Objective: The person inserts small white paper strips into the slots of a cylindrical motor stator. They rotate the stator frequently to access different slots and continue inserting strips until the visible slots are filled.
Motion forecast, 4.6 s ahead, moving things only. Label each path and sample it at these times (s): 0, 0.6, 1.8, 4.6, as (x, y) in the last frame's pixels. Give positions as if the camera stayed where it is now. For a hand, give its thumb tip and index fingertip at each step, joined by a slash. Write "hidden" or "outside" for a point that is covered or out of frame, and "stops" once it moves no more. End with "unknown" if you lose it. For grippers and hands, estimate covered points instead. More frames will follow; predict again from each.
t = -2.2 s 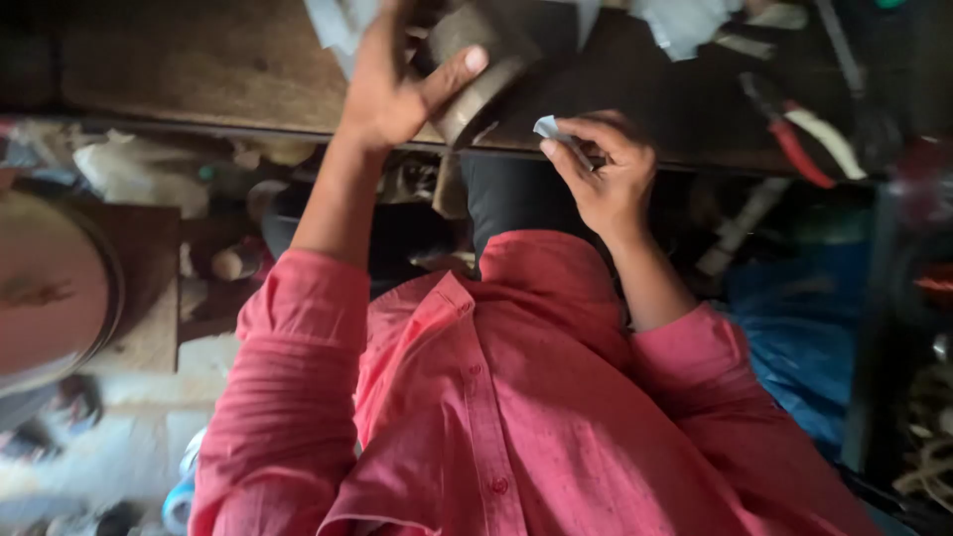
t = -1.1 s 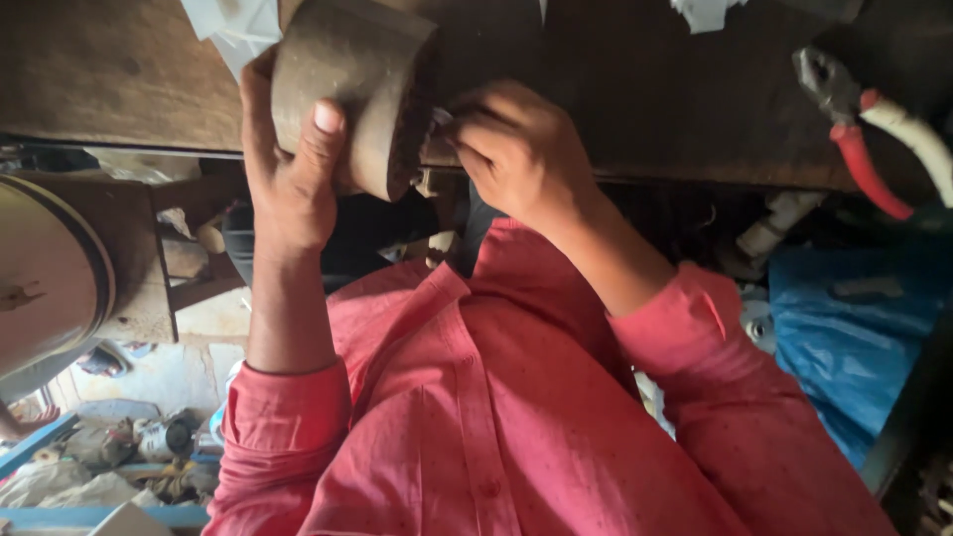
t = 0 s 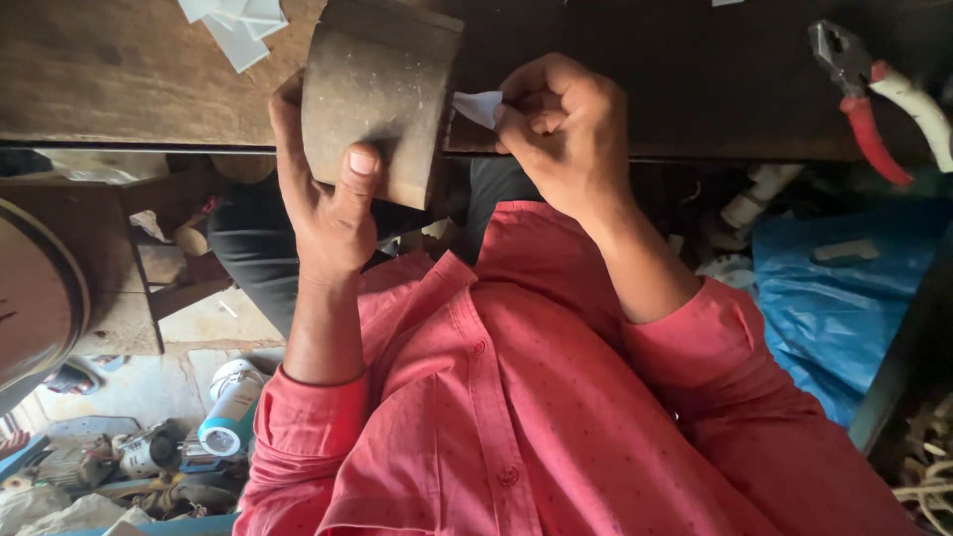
cylindrical metal motor stator: (380, 101) (394, 102) (390, 107) (399, 107)
left hand: (366, 158)/(327, 86) (384, 170)/(327, 80) (420, 205)/(320, 79) (436, 47)/(407, 98)
right hand: (506, 114)/(509, 100) (478, 122)/(481, 101) (682, 71)/(579, 63) (540, 82)/(518, 50)

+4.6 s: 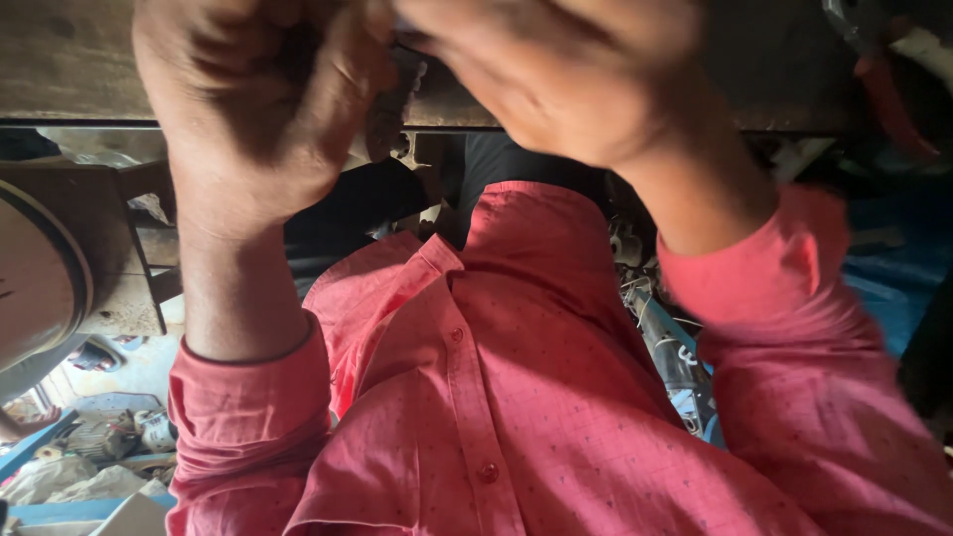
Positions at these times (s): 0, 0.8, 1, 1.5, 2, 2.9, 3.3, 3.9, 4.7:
cylindrical metal motor stator: (350, 82) (350, 82) (350, 82) (350, 82) (350, 82) (291, 43) (306, 38) (333, 28) (330, 39)
white paper strip: hidden (452, 103) (454, 98) (559, 252) hidden hidden (638, 211) (519, 96) outside
left hand: (360, 1)/(333, 60) (371, 42)/(345, 84) (369, 37)/(341, 67) (378, 36)/(354, 74) (360, 37)/outside (204, 12)/outside unknown
right hand: (487, 41)/outside (440, 74)/(439, 61) (445, 77)/(439, 63) (469, 65)/(479, 52) (759, 215)/(776, 171) (575, 187)/(573, 162) (613, 216)/(651, 187) (561, 102)/(572, 94) outside

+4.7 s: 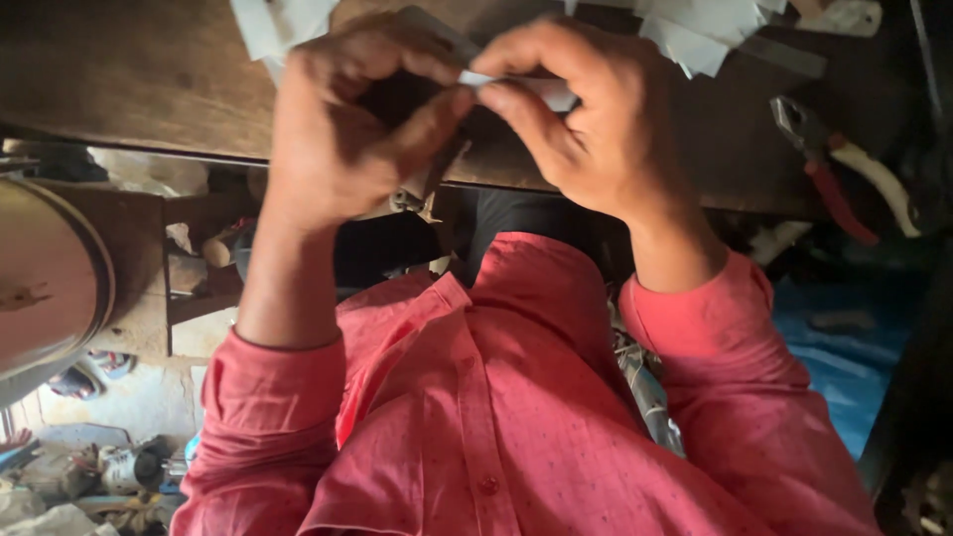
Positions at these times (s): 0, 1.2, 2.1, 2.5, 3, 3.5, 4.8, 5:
cylindrical metal motor stator: (410, 104) (410, 104) (447, 122) (450, 126) (435, 119) (421, 118) (415, 121) (412, 119)
white paper strip: (518, 89) (545, 149) hidden hidden hidden hidden hidden hidden
left hand: (464, 93)/(446, 79) (355, 84)/(339, 28) (400, 166)/(350, 85) (428, 183)/(357, 91) (457, 184)/(343, 73) (449, 182)/(338, 79) (404, 162)/(362, 80) (290, 159)/(304, 84)
right hand: (484, 84)/(493, 67) (510, 145)/(529, 119) (518, 144)/(516, 134) (529, 146)/(542, 132) (525, 149)/(547, 87) (537, 133)/(568, 55) (671, 59)/(686, 18) (678, 36)/(674, 15)

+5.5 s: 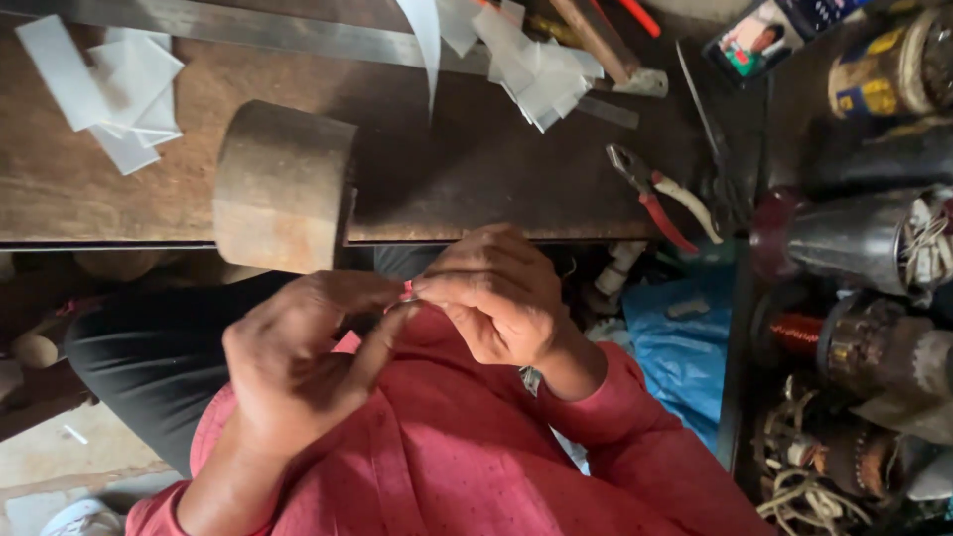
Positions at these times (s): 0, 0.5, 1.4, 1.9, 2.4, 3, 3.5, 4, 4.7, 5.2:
cylindrical metal motor stator: (286, 188) (286, 188) (287, 185) (282, 188) (266, 194) (274, 185) (293, 184) (317, 182) (285, 186) (365, 183)
white paper strip: (410, 296) (381, 313) (378, 190) (372, 186) hidden hidden (382, 189) hidden hidden hidden
left hand: (403, 304)/(394, 282) (383, 344)/(383, 331) (223, 265)/(207, 146) (232, 261)/(184, 162) (215, 260)/(163, 184) (223, 261)/(200, 195) (251, 253)/(276, 200) (326, 252)/(299, 207) (333, 272)/(302, 211) (341, 269)/(307, 212)
right hand: (430, 289)/(427, 284) (398, 327)/(388, 312) (369, 188)/(369, 180) (388, 204)/(361, 183) (365, 200)/(368, 189) (371, 209)/(365, 187) (395, 190)/(400, 179) (410, 210)/(422, 192) (464, 220)/(478, 173) (437, 222)/(487, 167)

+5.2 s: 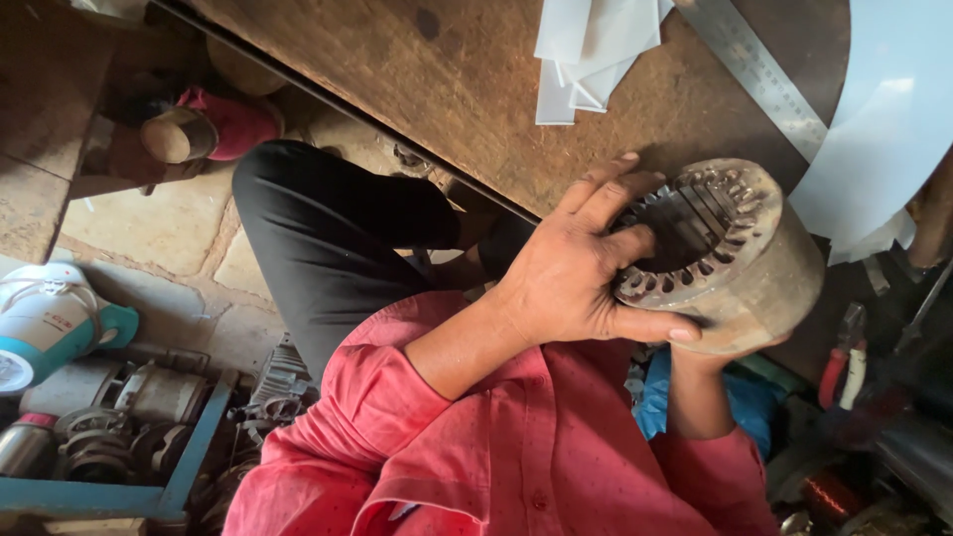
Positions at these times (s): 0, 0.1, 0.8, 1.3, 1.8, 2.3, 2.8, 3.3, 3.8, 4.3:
cylindrical metal motor stator: (719, 256) (716, 257) (696, 218) (724, 237) (729, 235) (710, 225) (728, 257) (794, 304) stops
white paper strip: (563, 27) (563, 27) (563, 27) (563, 27) (563, 27) (563, 27) (558, 6) (730, 399) (714, 414) (709, 415)
left hand: (682, 339)/(648, 247) (680, 336)/(646, 248) (642, 186)/(638, 149) (639, 239)/(661, 170) (644, 241)/(665, 169) (606, 46)/(528, 2) (558, 17)/outside (684, 385)/(702, 376) (649, 394)/(653, 371) (643, 396)/(658, 395)
right hand: (679, 280)/(783, 279) (676, 282)/(778, 270) (739, 259)/(753, 231) (681, 319)/(775, 212) (680, 316)/(749, 220) (661, 303)/(750, 211) (694, 343)/(823, 225) (740, 394)/(762, 398) (744, 418)/(752, 425) (725, 432)/(748, 416)

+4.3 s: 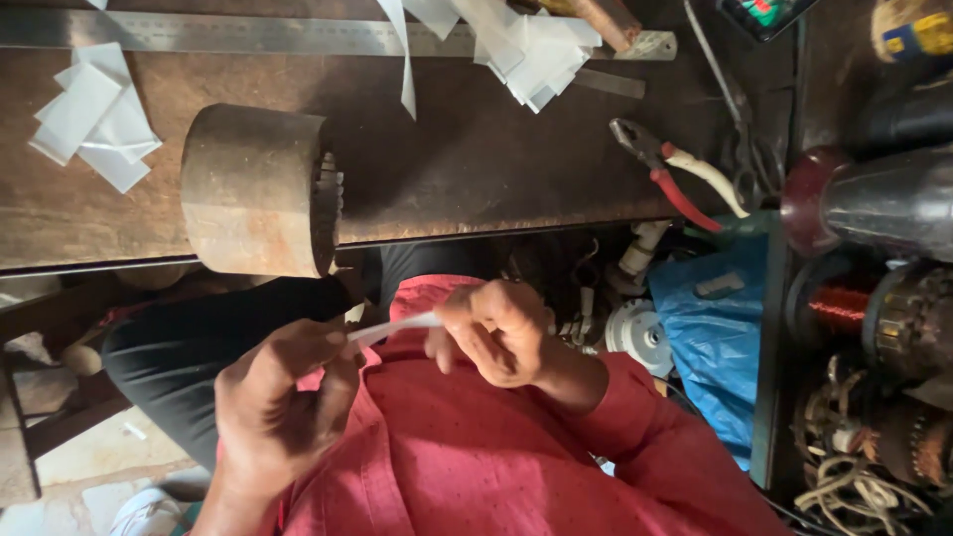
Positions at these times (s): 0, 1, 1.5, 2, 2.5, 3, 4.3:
cylindrical metal motor stator: (261, 191) (261, 191) (258, 213) (273, 208) (282, 189) (312, 175) (279, 182)
white paper strip: (395, 326) (389, 196) (382, 177) (358, 162) (388, 164) hidden hidden
left hand: (351, 344)/(334, 337) (153, 352)/(168, 301) (218, 284)/(151, 180) (253, 275)/(167, 182) (263, 266)/(208, 162) (327, 258)/(210, 141) (319, 255)/(205, 142)
right hand: (444, 331)/(434, 304) (372, 208)/(379, 176) (362, 171)/(370, 159) (376, 183)/(352, 165) (395, 182)/(393, 176) (408, 184)/(427, 145) (437, 178)/(452, 129)

